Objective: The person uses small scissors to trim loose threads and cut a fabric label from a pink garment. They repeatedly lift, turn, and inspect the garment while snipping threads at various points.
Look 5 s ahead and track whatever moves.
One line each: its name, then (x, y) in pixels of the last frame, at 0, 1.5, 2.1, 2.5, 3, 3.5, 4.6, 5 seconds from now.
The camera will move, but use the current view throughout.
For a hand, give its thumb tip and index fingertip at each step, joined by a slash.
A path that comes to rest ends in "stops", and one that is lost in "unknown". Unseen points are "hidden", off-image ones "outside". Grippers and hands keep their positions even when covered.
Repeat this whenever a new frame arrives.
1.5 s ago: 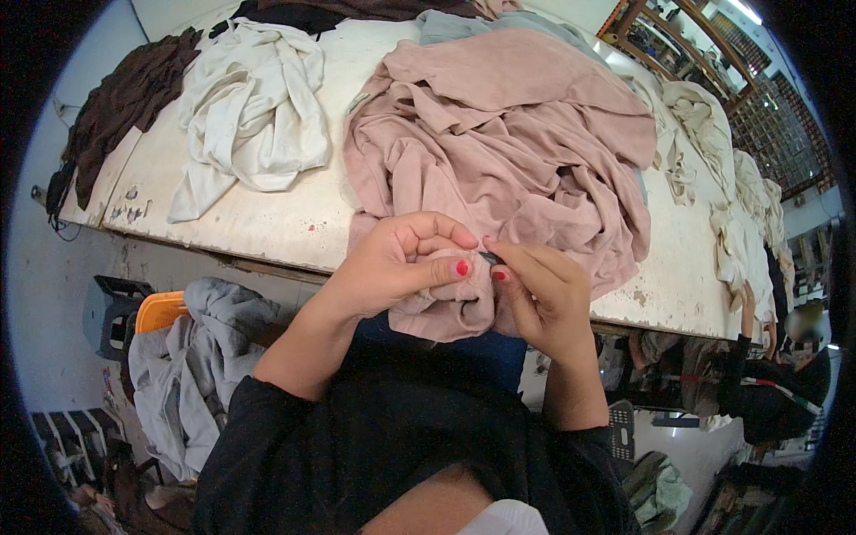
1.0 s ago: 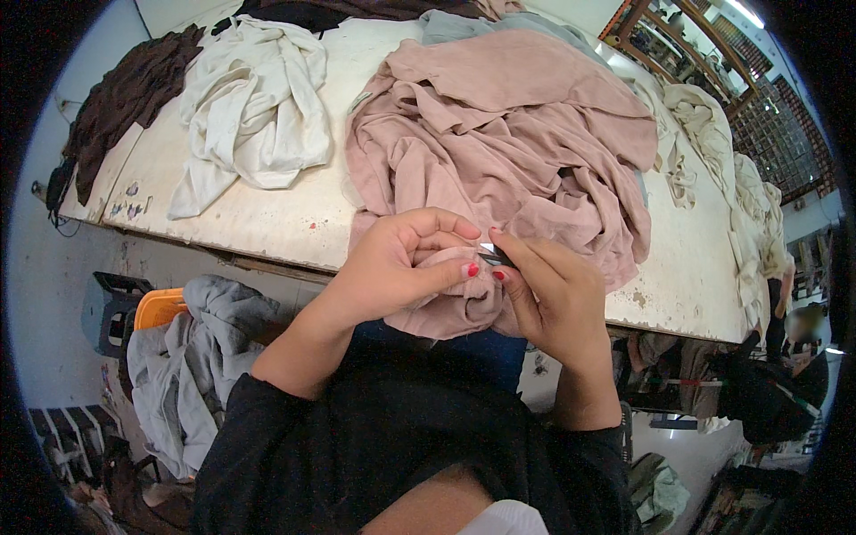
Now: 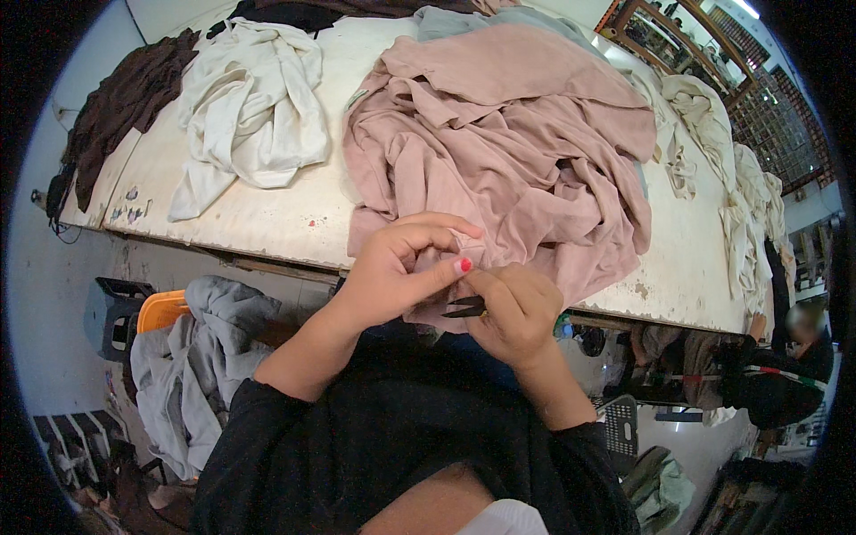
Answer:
pink garment: (498, 163) (495, 164) (497, 161) (499, 164) (500, 165) (499, 162) (500, 167) (513, 173)
small black and yellow thread scissors: (468, 306) (499, 277) (538, 252) (498, 270) (494, 265) (492, 260) (561, 247) (628, 288)
left hand: (451, 264)/(459, 261) (454, 281)/(478, 271) (453, 269)/(456, 265) (455, 270)/(451, 272) (455, 275)/(460, 272) (465, 274)/(467, 275) (449, 221)/(451, 192) (445, 233)/(454, 196)
right hand: (462, 295)/(469, 274) (490, 282)/(484, 245) (529, 272)/(512, 244) (501, 285)/(494, 243) (497, 277)/(488, 244) (497, 274)/(491, 236) (546, 247)/(531, 229) (609, 301)/(600, 279)

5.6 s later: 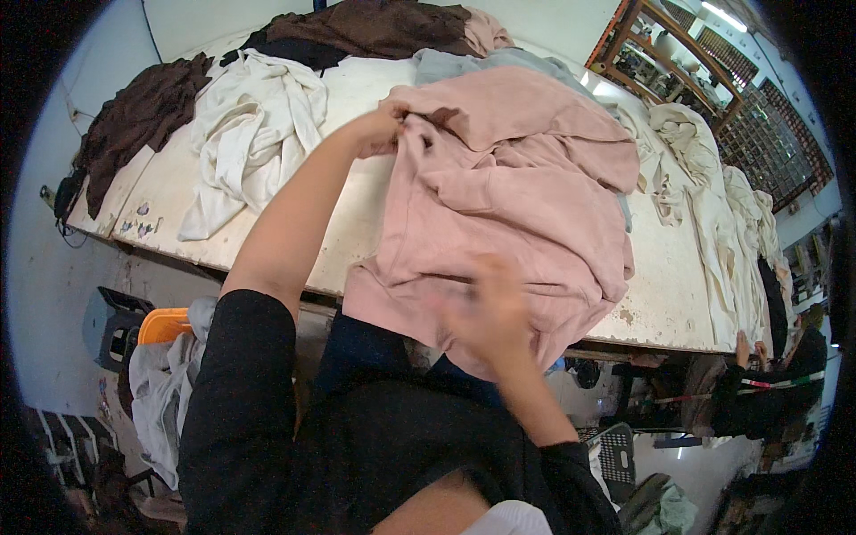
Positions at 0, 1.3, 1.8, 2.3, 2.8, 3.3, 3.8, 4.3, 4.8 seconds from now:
pink garment: (506, 214) (467, 248) (450, 251) (452, 252) (454, 246) (457, 241) stops
small black and yellow thread scissors: (471, 294) (531, 258) (553, 237) (506, 256) (504, 279) (488, 295) (503, 290) (523, 252) (484, 301)
left hand: (405, 124)/(405, 110) (385, 244)/(381, 214) (393, 257)/(395, 244) (406, 260)/(404, 247) (413, 246)/(413, 219) (422, 272)/(437, 257) (420, 273)/(419, 254) (424, 266)/(437, 251) (433, 251)/(451, 257)
right hand: (442, 301)/(470, 254) (515, 251)/(518, 234) (528, 240)/(533, 228) (475, 264)/(481, 256) (483, 274)/(492, 269) (467, 293)/(482, 286) (468, 294)/(484, 258) (501, 247)/(494, 231) (454, 282)/(463, 258)

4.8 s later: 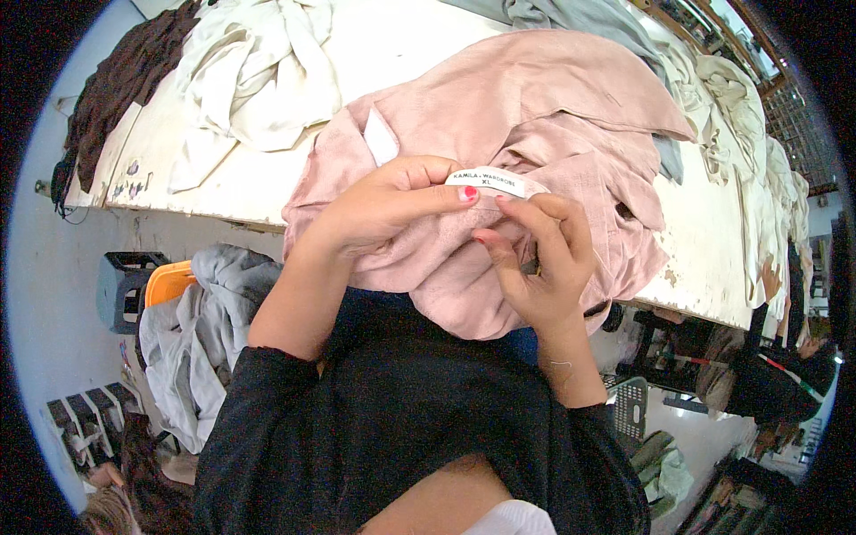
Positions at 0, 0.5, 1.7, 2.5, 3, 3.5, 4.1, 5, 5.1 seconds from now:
pink garment: (495, 174) (498, 167) (499, 169) (503, 173) (512, 193) (506, 178) (528, 211) (498, 200) (502, 201)
small black and yellow thread scissors: (532, 258) (534, 252) (559, 241) (562, 267) (662, 246) (623, 219) (793, 236) (707, 180) (647, 180)
left hand: (470, 190)/(492, 196) (470, 184)/(485, 195) (461, 174)/(477, 154) (477, 197)/(486, 154) (385, 149)/(385, 119) (327, 8)/outside (338, 288)/(375, 221) (364, 70)/(360, 86) (408, 70)/(405, 85)
right hand: (495, 229)/(510, 202) (494, 235)/(499, 222) (527, 224)/(538, 199) (504, 267)/(516, 248) (612, 235)/(622, 227) (589, 201)/(607, 190) (781, 215)/(780, 204) (687, 172)/(699, 145) (596, 167)/(609, 130)

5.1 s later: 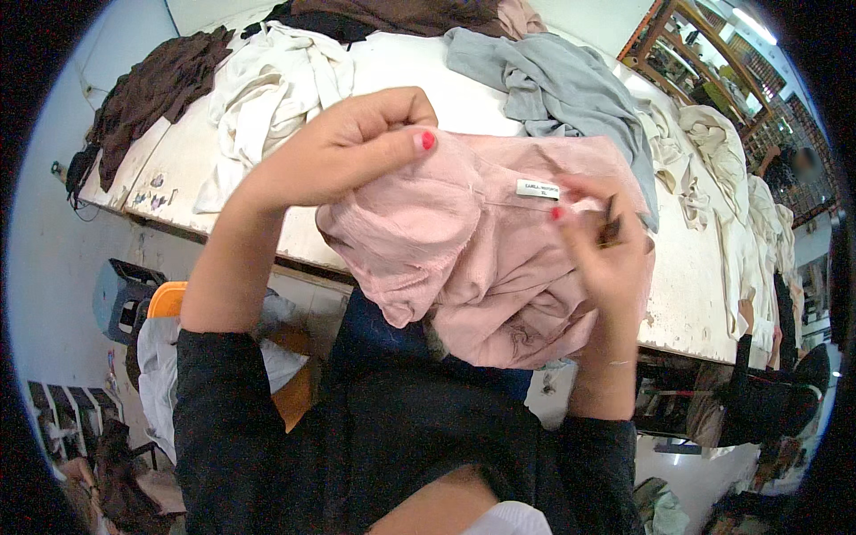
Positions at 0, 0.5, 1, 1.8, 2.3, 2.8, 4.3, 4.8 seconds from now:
pink garment: (488, 241) (488, 238) (497, 242) (502, 258) (513, 229) (507, 240) (506, 251) (472, 237)
small black and yellow thread scissors: (610, 225) (614, 228) (628, 199) (607, 229) (541, 291) (567, 294) (581, 263) (595, 242)
left hand: (427, 141)/(423, 151) (418, 153)/(422, 164) (381, 231)/(390, 205) (487, 220)/(496, 185) (502, 211)/(514, 177) (501, 229)/(513, 198) (506, 252)/(510, 238) (300, 167)/(323, 115)
right hand: (567, 217)/(578, 186) (562, 218)/(557, 210) (564, 183)/(576, 179) (560, 214)/(555, 210) (514, 243)/(529, 228) (543, 307)/(527, 306) (548, 269)/(561, 227) (555, 251)/(561, 224)

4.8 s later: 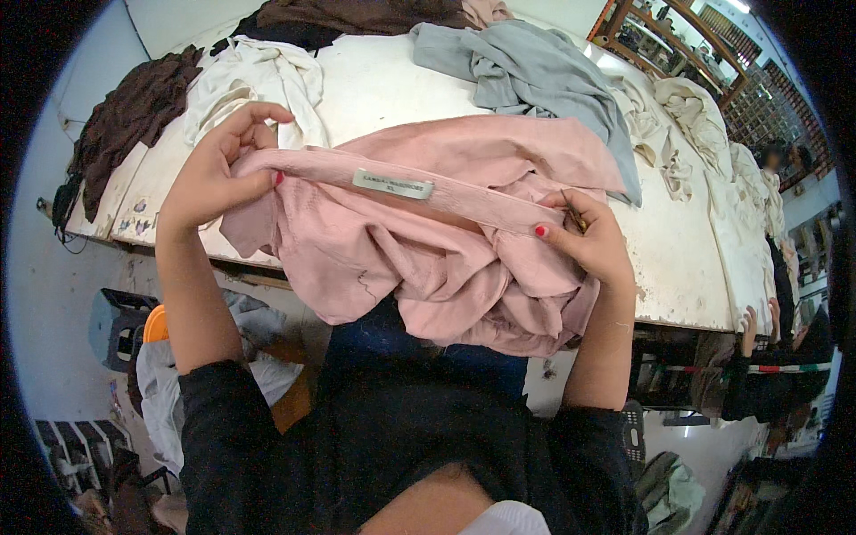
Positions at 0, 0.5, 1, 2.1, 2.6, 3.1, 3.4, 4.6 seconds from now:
pink garment: (448, 227) (476, 226) (469, 227) (461, 235) (459, 239) (462, 212) (455, 217) (449, 226)
small black and yellow thread scissors: (575, 221) (583, 210) (524, 255) (517, 237) (554, 234) (612, 157) (565, 278) (524, 244)
left hand: (271, 176)/(290, 123) (489, 248)/(525, 179) (494, 203)/(516, 175) (491, 203)/(503, 173) (472, 221)/(491, 184) (340, 89)/(334, 71) (300, 211)/(299, 212) (341, 238)/(340, 229)
right hand: (535, 234)/(539, 205) (550, 211)/(546, 206) (517, 252)/(513, 215) (502, 232)/(512, 218) (510, 231)/(518, 202) (591, 158)/(607, 142) (567, 271)/(570, 256) (495, 261)/(512, 219)

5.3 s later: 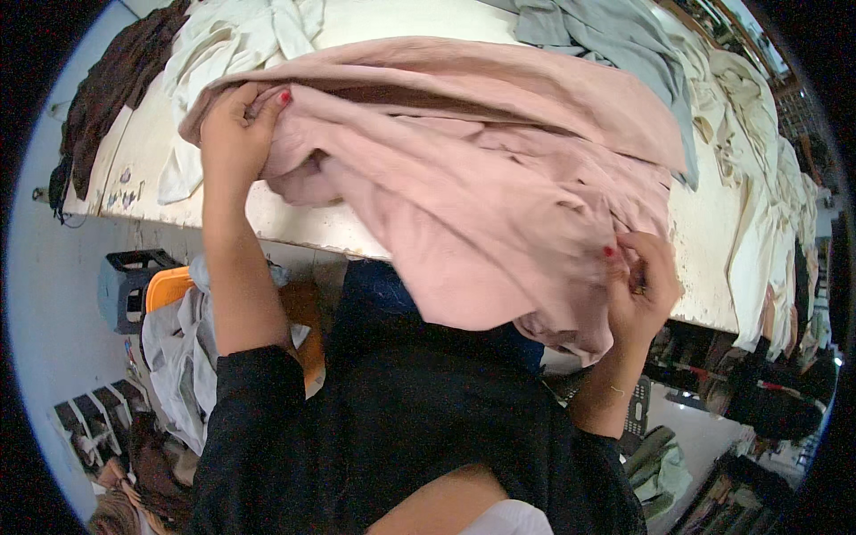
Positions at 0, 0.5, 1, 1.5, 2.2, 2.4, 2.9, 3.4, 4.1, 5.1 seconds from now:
pink garment: (468, 174) (494, 164) (495, 172) (495, 180) (495, 181) (490, 179) (488, 178) (491, 182) (498, 174) (534, 245)
small black and yellow thread scissors: (637, 280) (589, 268) (552, 241) (582, 256) (524, 298) (526, 286) (533, 284) (526, 277) (635, 274) (752, 215)
left hand: (276, 96)/(271, 87) (479, 246)/(497, 191) (481, 230)/(478, 179) (502, 255)/(520, 240) (501, 259)/(496, 245) (496, 270)/(490, 252) (500, 268)/(508, 243) (499, 272)/(503, 244) (490, 267)/(498, 248) (273, 175)/(270, 147)
right hand: (609, 249)/(619, 237) (552, 254)/(576, 231) (534, 244)/(543, 225) (551, 246)/(548, 248) (521, 287)/(527, 255) (517, 283)/(524, 267) (528, 304)/(534, 246) (527, 293)/(539, 247) (609, 273)/(627, 238) (743, 207)/(754, 201)

